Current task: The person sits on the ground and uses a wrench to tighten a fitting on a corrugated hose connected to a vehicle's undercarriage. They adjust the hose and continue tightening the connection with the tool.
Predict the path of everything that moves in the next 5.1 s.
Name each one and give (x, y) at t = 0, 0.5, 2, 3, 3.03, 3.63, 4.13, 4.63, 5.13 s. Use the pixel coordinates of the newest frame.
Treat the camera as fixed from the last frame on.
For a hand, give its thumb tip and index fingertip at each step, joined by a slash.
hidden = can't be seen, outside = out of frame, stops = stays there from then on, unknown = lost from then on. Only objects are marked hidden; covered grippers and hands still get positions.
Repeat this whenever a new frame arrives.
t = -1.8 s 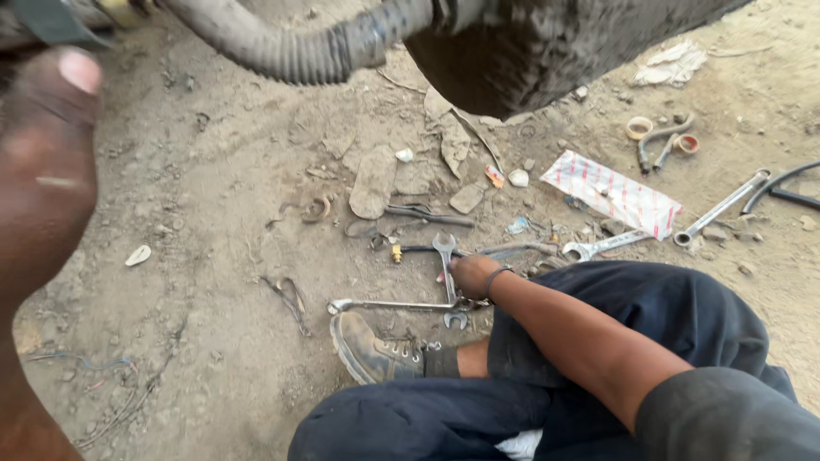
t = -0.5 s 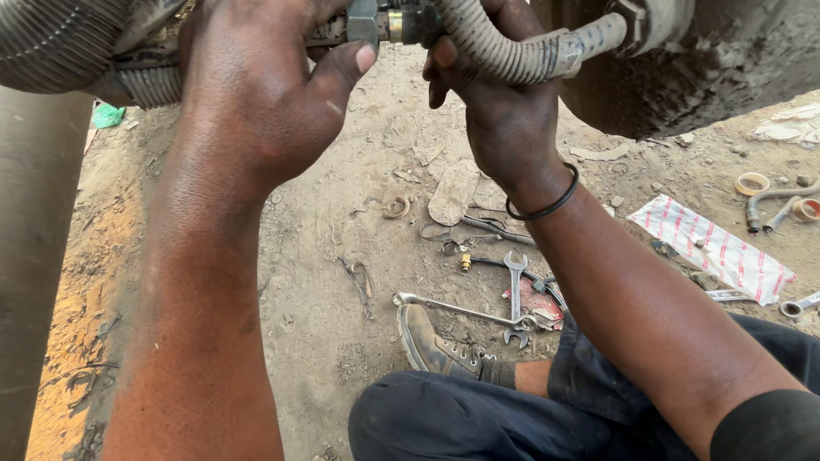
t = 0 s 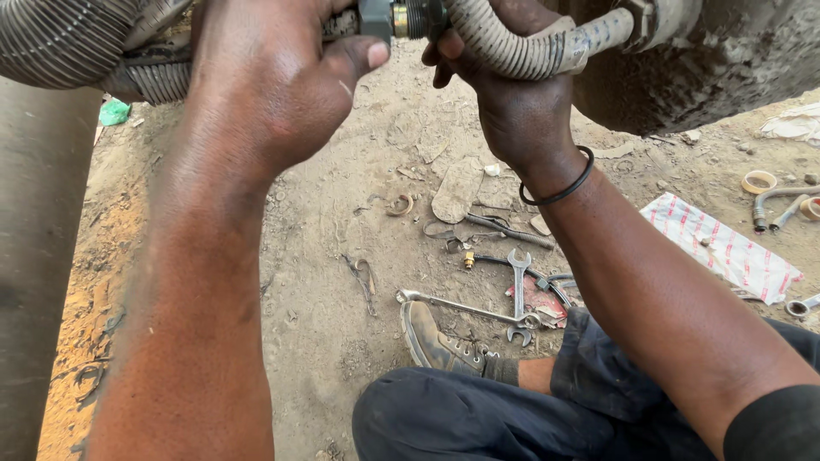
dark hex fitting nut: (374, 17) (376, 24) (373, 17) (378, 26) (379, 26) (356, 26) (334, 38) (328, 45) (350, 32)
left hand: (386, 46)/(370, 9) (383, 62)/(373, 10) (372, 59)/outside (381, 61)/(369, 19) (379, 64)/(368, 22) (364, 63)/(339, 30) (388, 80)/(359, 28) (387, 83)/(363, 38) (353, 62)/(331, 1)
right hand: (444, 43)/(440, 19) (443, 48)/(438, 28) (425, 42)/(422, 5) (421, 51)/outside (421, 50)/outside (401, 55)/outside (374, 78)/(378, 20) (349, 80)/(357, 28) (394, 61)/outside

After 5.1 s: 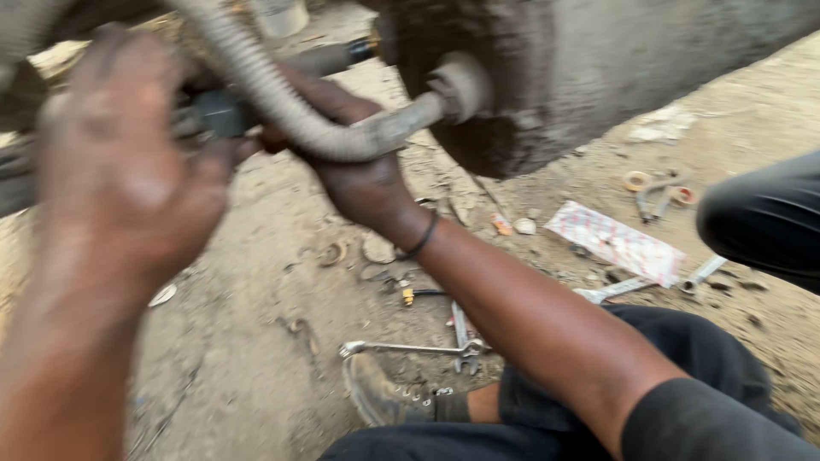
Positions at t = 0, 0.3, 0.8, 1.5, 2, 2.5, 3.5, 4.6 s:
dark hex fitting nut: (220, 114) (244, 100) (252, 98) (253, 91) (252, 96) (253, 94) (257, 91) (257, 82)
left hand: (230, 141)/(192, 89) (242, 146)/(214, 103) (243, 113)/(202, 44) (259, 129)/(241, 82) (248, 121)/(217, 55) (259, 134)/(236, 99) (266, 122)/(237, 67) (275, 110)/(255, 59)
right hand: (275, 133)/(274, 74) (287, 124)/(286, 63) (293, 119)/(290, 58) (294, 115)/(289, 51) (293, 117)/(287, 60) (296, 117)/(293, 53) (297, 108)/(290, 65) (308, 101)/(300, 62)

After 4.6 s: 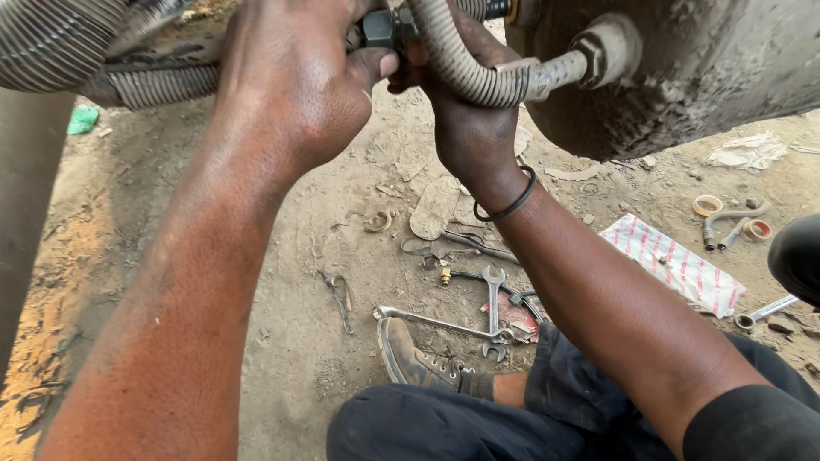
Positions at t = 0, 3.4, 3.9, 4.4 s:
right hand: (417, 57)/(419, 17) outside outside (451, 351)/(404, 302)

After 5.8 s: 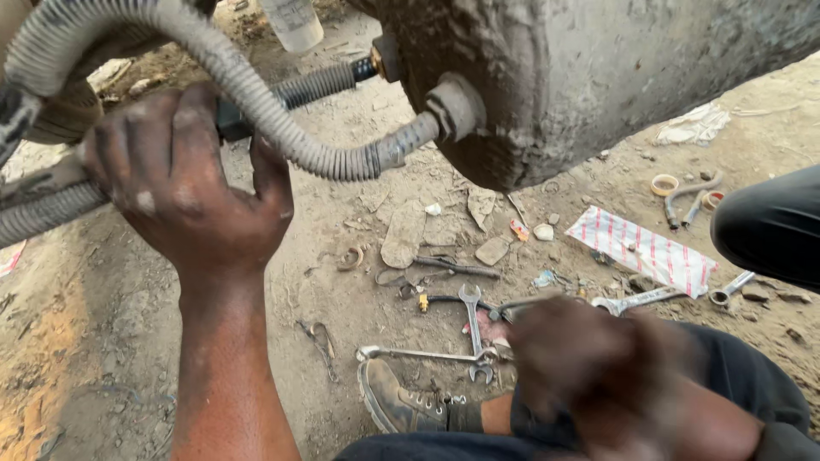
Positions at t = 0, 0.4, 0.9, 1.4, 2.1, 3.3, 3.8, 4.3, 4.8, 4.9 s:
double open-end wrench: (475, 332) (475, 332) (475, 332) (475, 332) (475, 332) (470, 325) (452, 307) (439, 310) (417, 311) (412, 309)
long offset ring wrench: (429, 355) (429, 355) (429, 355) (422, 340) (436, 351) stops
dark hex fitting nut: (232, 118) (233, 124) hidden hidden (255, 89) stops
grey corrugated hose: (58, 209) (49, 212) (65, 196) (80, 182) (38, 204) hidden (35, 202) hidden hidden hidden
left hand: (254, 134)/(205, 107) (261, 136)/(211, 105) (238, 149)/(196, 100) (255, 147)/(208, 113) (250, 117)/(209, 69) (234, 165)/(200, 136) (262, 138)/(230, 102) unknown
right hand: outside/(638, 329) (520, 360)/(613, 125) (457, 322)/(459, 317) (466, 342)/(467, 335) (474, 352)/(476, 342) (476, 323)/(472, 314) (466, 307)/(453, 292) (463, 314)/(450, 274) (441, 309)/(429, 267) (437, 312)/(421, 279)

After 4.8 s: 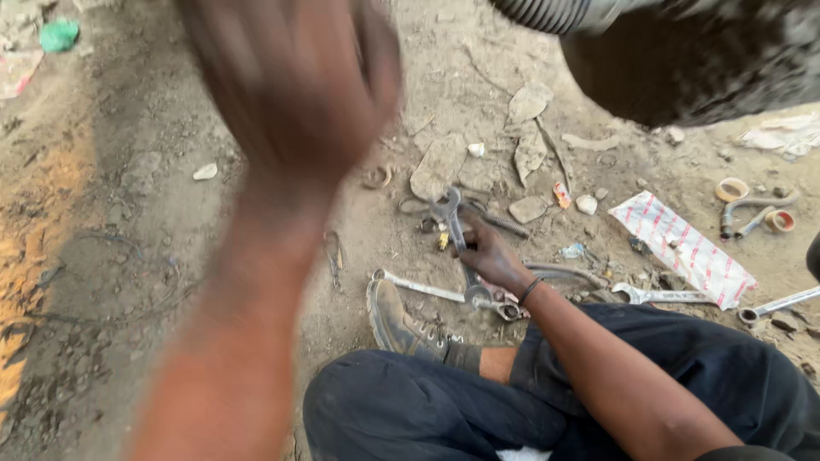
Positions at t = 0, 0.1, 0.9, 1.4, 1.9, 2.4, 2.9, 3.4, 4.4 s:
double open-end wrench: (461, 246) (462, 241) (390, 181) outside (334, 5) (337, 32) (341, 33) (337, 29) (341, 17)
long offset ring wrench: (442, 293) (442, 293) (459, 296) (451, 266) (453, 202) (486, 152) (464, 110) (466, 205) (449, 213)
left hand: (373, 65)/outside (404, 143)/(379, 96) (407, 174)/(411, 170) outside outside (391, 30)/outside (402, 27)/outside (391, 18)/outside (393, 1)/outside
right hand: (459, 254)/(459, 209) (456, 256)/(448, 219) (465, 299)/(461, 294) (468, 275)/(469, 263) (454, 231)/(459, 242) (500, 174)/(462, 202) (473, 127)/(439, 155) (461, 208)/(456, 214) (462, 218)/(457, 241)

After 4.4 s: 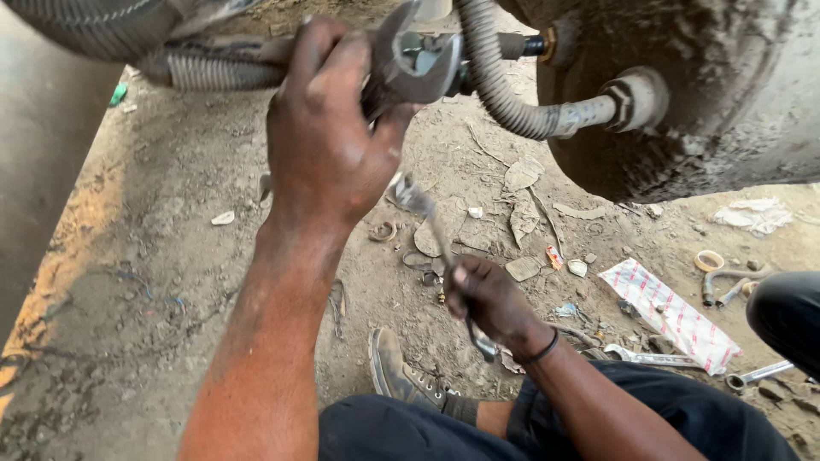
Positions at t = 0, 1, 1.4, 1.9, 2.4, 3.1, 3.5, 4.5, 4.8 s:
double open-end wrench: (372, 102) (379, 86) (386, 80) (376, 64) (349, 109) (490, 455) (407, 309) (268, 217) (317, 224)
long offset ring wrench: (450, 265) (472, 144) (466, 173) (472, 181) stops
left hand: (416, 97)/(375, 55) (434, 78)/(387, 27) (435, 71)/(389, 29) (411, 52)/(398, 29) (377, 112)/(388, 131) (486, 440)/(491, 428) (405, 328)/(424, 286) (344, 134)/(365, 114) (370, 123)/(381, 108)
right hand: (462, 269)/(456, 291) (499, 122)/(443, 149) (493, 119)/(443, 129) (495, 79)/(454, 109) (496, 73)/(458, 111) (486, 75)/(453, 113) (484, 79)/(452, 116) (477, 75)/(448, 108) (475, 79)/(450, 105)

